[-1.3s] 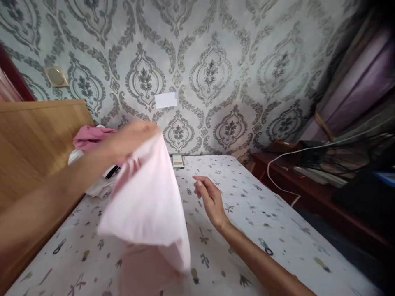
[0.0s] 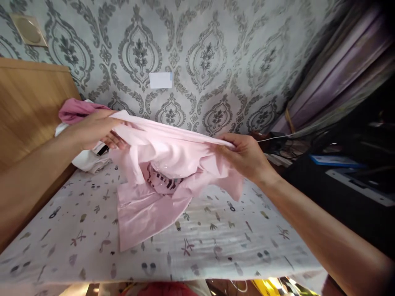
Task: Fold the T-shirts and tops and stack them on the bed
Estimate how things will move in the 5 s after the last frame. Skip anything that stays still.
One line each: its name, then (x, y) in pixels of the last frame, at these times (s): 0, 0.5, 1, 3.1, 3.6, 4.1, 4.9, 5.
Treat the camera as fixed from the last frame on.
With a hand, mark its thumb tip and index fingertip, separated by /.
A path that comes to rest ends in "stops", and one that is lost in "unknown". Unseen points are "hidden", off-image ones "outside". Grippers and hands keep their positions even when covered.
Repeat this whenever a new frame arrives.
light pink printed T-shirt: (168, 169) (174, 166) (190, 200) (189, 191) (187, 189) (183, 195) (196, 198) (197, 197)
left hand: (123, 121)/(130, 127) (86, 48)/(98, 44) (191, 149)/(192, 141) unknown
right hand: (211, 146)/(213, 152) (234, 164)/(219, 177) unknown

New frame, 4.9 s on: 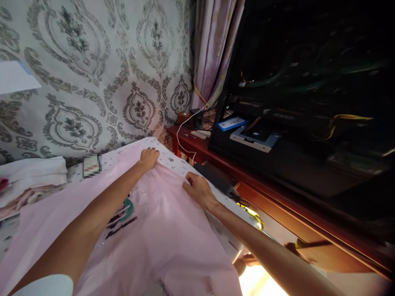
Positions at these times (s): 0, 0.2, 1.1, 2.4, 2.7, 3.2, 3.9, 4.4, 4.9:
light pink printed T-shirt: (136, 226) (137, 225) (136, 222) (121, 222) (118, 221) (115, 222) (120, 221) (132, 219) (134, 220)
left hand: (154, 159)/(158, 155) (157, 155)/(159, 153) (142, 152)/(146, 149) (158, 193)/(160, 183) (181, 217)/(185, 203) (192, 218)/(194, 203) (143, 237)/(148, 216) (41, 202)/(52, 196) (39, 200)/(44, 197)
right hand: (186, 184)/(187, 185) (189, 183)/(192, 185) (163, 168)/(159, 166) (194, 195)/(194, 193) (209, 238)/(218, 251) (221, 280)/(223, 279) (196, 224)/(194, 222) (142, 153)/(140, 152) (142, 147)/(142, 147)

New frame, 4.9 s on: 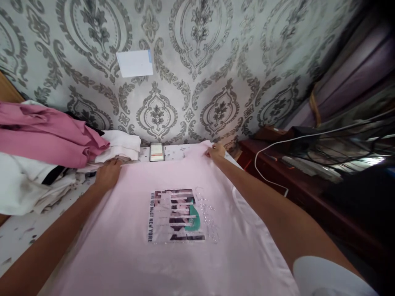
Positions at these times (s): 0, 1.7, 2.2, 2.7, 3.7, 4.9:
left hand: (119, 167)/(121, 166) (127, 200)/(130, 189) unknown
right hand: (208, 152)/(207, 151) (185, 181)/(183, 176) (163, 141)/(162, 141) unknown

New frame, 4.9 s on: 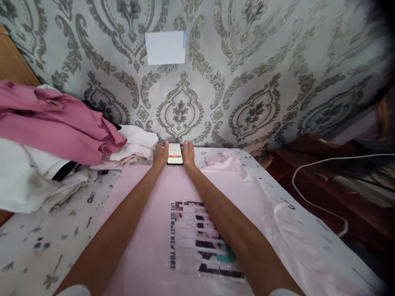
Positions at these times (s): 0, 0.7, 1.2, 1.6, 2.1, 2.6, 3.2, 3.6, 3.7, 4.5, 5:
light pink printed T-shirt: (191, 238) (191, 238) (191, 238) (198, 247) (199, 261) (201, 273) (208, 290) (204, 288) (204, 288) (195, 243) (192, 247)
left hand: (168, 141)/(166, 143) (140, 195)/(142, 180) outside/(121, 249) outside outside outside outside outside outside (139, 171)/(146, 163) (137, 168)/(142, 165)
right hand: (186, 140)/(183, 142) (193, 210)/(189, 194) outside outside outside unknown

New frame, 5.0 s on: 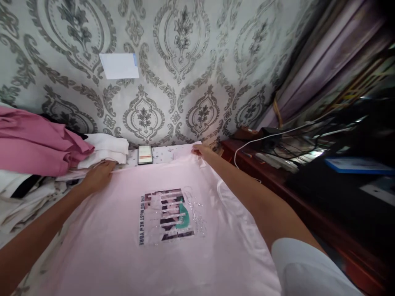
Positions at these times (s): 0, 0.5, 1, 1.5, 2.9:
light pink printed T-shirt: (164, 226) (167, 246) (167, 250) (170, 254) (168, 240)
left hand: (110, 172)/(115, 168) (95, 189)/(101, 188) (88, 198)/(96, 192) (83, 206)/(92, 202) (94, 195)/(89, 184)
right hand: (191, 140)/(191, 141) (226, 173)/(227, 173) (230, 209)/(227, 207) (233, 214)/(231, 213) (201, 181)/(205, 173)

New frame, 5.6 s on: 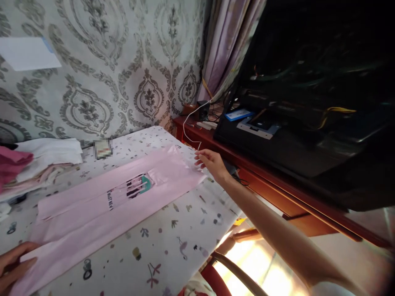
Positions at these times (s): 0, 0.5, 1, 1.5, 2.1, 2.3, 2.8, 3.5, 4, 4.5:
light pink printed T-shirt: (127, 196) (132, 195) (133, 192) (141, 189) (142, 189) (144, 189) (141, 189) (146, 186) (143, 186) (144, 189)
right hand: (195, 154)/(195, 155) (205, 177)/(201, 173) (205, 175)/(201, 173) (206, 179)/(201, 171) (207, 177)/(202, 173) (208, 178)/(201, 173) (207, 179)/(201, 172) (215, 175)/(207, 170) (208, 178)/(205, 181) (206, 177)/(206, 181)

